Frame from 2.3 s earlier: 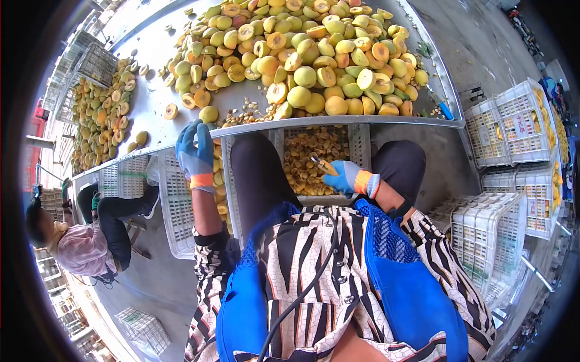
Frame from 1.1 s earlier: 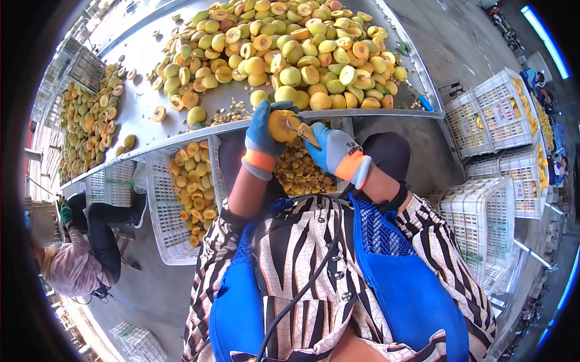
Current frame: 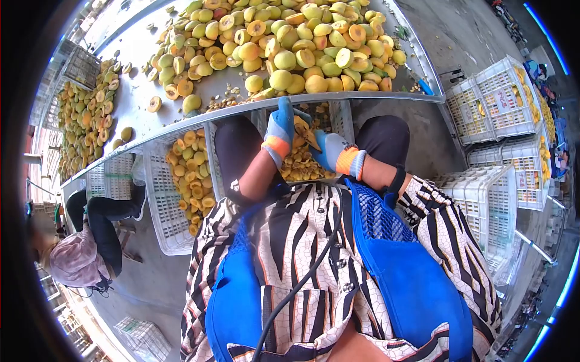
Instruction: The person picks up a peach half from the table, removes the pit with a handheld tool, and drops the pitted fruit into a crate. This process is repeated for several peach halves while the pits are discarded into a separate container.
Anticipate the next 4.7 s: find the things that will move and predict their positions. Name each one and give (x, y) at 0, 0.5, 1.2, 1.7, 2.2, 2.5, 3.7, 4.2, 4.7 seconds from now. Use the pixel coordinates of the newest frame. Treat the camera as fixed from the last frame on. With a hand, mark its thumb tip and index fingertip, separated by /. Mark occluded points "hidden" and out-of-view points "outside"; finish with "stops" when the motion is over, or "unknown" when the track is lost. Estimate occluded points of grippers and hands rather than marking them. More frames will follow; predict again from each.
wooden-handled pitting tool: (308, 137) (301, 131) (301, 142) (319, 136) (315, 139) (318, 113) (302, 139) (304, 139) (306, 136)
orange peach half: (300, 128) (293, 116) (298, 125) hidden hidden hidden hidden hidden hidden
yellow-green peach half: (254, 84) (254, 84) (254, 84) (254, 84) (260, 72) (251, 80) (292, 122) stops
left hand: (287, 98)/(306, 118) (273, 91)/(298, 97) (296, 101)/(312, 118) (203, 110)/(205, 108) (267, 80)/(254, 71) (253, 78)/(254, 72) (276, 92)/(298, 109) (289, 97)/(304, 120) (284, 95)/(296, 111)
right hand: (310, 148)/(314, 141) (296, 141)/(301, 140) (297, 161)/(303, 165) (317, 150)/(321, 153) (312, 146)/(319, 141) (312, 123)/(319, 122) (297, 149)/(299, 143) (302, 161)/(307, 164) (306, 155)/(313, 159)

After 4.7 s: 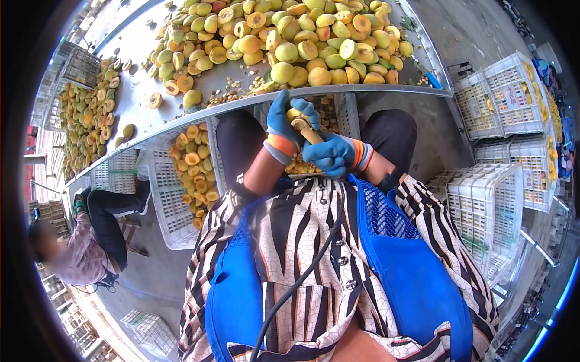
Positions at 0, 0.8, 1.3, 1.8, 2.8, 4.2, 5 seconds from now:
wooden-handled pitting tool: (308, 133) (315, 128) (334, 102) (320, 105) (310, 134) (327, 124) (336, 118)
yellow peach half: (266, 88) (261, 87) (290, 94) (288, 118) (295, 123) (285, 122) hidden
yellow-green peach half: (283, 72) (283, 72) (283, 72) (283, 72) (283, 72) (283, 72) (273, 66)
left hand: (285, 90)/(297, 106) (268, 85)/(254, 85) (293, 101)/(286, 70) (284, 106)/(289, 97) (276, 95)/(298, 102) (278, 95)/(289, 104) (285, 65)/(272, 61)
right hand: (307, 152)/(315, 156) (313, 136)/(319, 131) (319, 110)/(319, 117) (308, 117)/(316, 110) (315, 146)/(322, 136) (323, 144)/(324, 149) (329, 129)/(332, 133)

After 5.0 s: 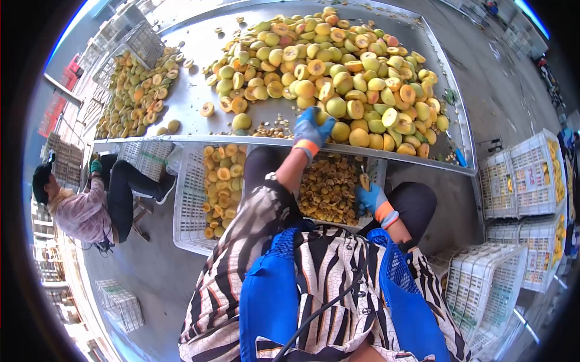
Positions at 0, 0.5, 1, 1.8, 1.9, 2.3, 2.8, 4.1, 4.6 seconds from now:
wooden-handled pitting tool: (364, 179) (341, 178) (338, 179) (334, 184) (333, 184) (333, 185) (337, 188) (349, 184) (355, 174)
yellow-green peach half: (322, 118) (322, 159) (333, 170) (332, 168) (333, 169) (333, 171) (340, 172) hidden hidden
yellow peach half: hidden (331, 128) (331, 128) (331, 128) (331, 128) (331, 128) (331, 128) (331, 121) (299, 136)
left hand: (333, 120)/(322, 113) (314, 144)/(331, 146) (339, 179)/(338, 151) (323, 142)/(339, 155) (324, 143)/(340, 156) (327, 143)/(341, 159) (335, 146)/(348, 163) (334, 121)/(323, 111) (296, 125)/(306, 126)
right hand: (356, 188)/(358, 192) (336, 187)/(345, 185) (333, 190)/(340, 180) (326, 194)/(328, 194) (325, 200)/(324, 203) (325, 199)/(328, 204) (327, 204)/(326, 208) (344, 191)/(349, 190) (345, 182)/(347, 184)

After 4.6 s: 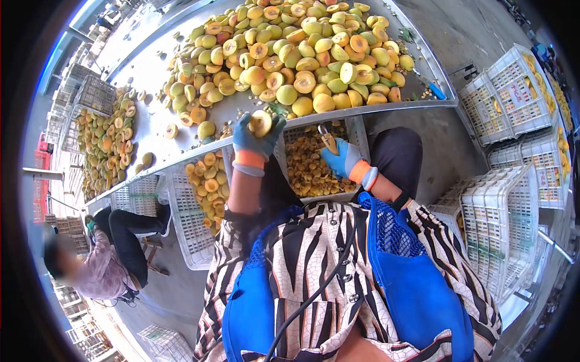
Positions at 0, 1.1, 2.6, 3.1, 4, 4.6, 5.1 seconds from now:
wooden-handled pitting tool: (329, 141) (315, 158) (313, 172) (311, 163) (329, 145) (331, 138) (318, 131)
yellow peach half: (260, 123) (303, 146) (293, 141) (300, 146) hidden hidden hidden
green-skinned peach half with pit: (286, 94) (286, 94) (286, 94) (286, 94) (287, 91) (276, 113) (303, 141)
left hand: (252, 114)/(263, 111) (310, 143)/(302, 135) (276, 121)/(294, 125) (283, 121)/(301, 130) (290, 96)/(279, 84) (263, 112)/(273, 102) (294, 139)/(302, 128)
right hand: (321, 152)/(326, 154) (314, 168)/(316, 152) (310, 184)/(311, 179) (319, 172)/(318, 160) (327, 153)/(332, 147) (323, 147)/(328, 146) (300, 149)/(303, 131)

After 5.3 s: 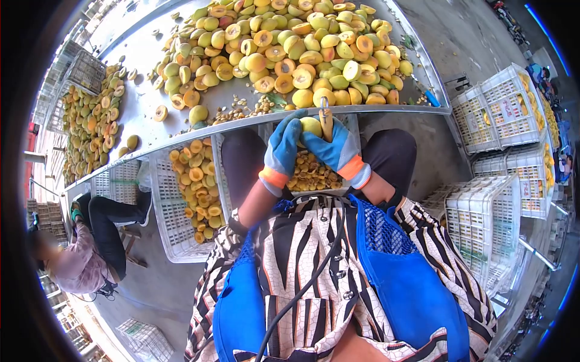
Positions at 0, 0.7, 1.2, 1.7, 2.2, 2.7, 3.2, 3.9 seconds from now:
wooden-handled pitting tool: (326, 121) (314, 123) (327, 88) (298, 137) (305, 150) (306, 154) stops
green-skinned peach half with pit: (309, 129) (300, 130) (274, 124) (280, 133) (293, 143) (296, 141) stops
green-skinned peach half: hidden hidden (320, 92) (304, 99) stops
left hand: (295, 124)/(304, 116) (282, 120)/(296, 123) (263, 116)/(279, 108) (255, 117)/(281, 112) (268, 117)/(298, 125) (269, 120)/(300, 125) (276, 121)/(306, 131) (280, 114)/(307, 125)
right hand: (303, 139)/(307, 123) (293, 141)/(300, 117) (317, 99)/(327, 84) (301, 149)/(307, 142) (310, 163)/(315, 152) (303, 167)/(304, 164) (307, 168)/(309, 164) (308, 165)/(310, 157)

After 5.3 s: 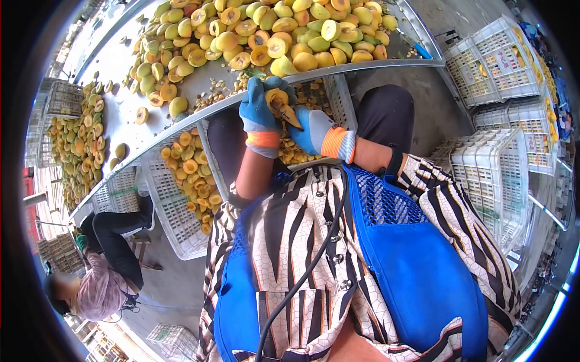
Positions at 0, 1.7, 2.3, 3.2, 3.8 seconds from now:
wooden-handled pitting tool: (288, 115) (310, 100) (309, 119) (305, 132) (296, 131)
green-skinned peach half with pit: (276, 100) (299, 112) (289, 110) (297, 120) (293, 115)
left hand: (258, 80)/(279, 85) (291, 99)/(304, 91) (279, 98)/(293, 91) (284, 96)/(302, 107) (279, 89)/(301, 103)
right hand: (290, 129)/(292, 126) (299, 108)/(303, 106) (309, 129)/(315, 120) (301, 141)/(303, 136) (294, 153)/(298, 157)

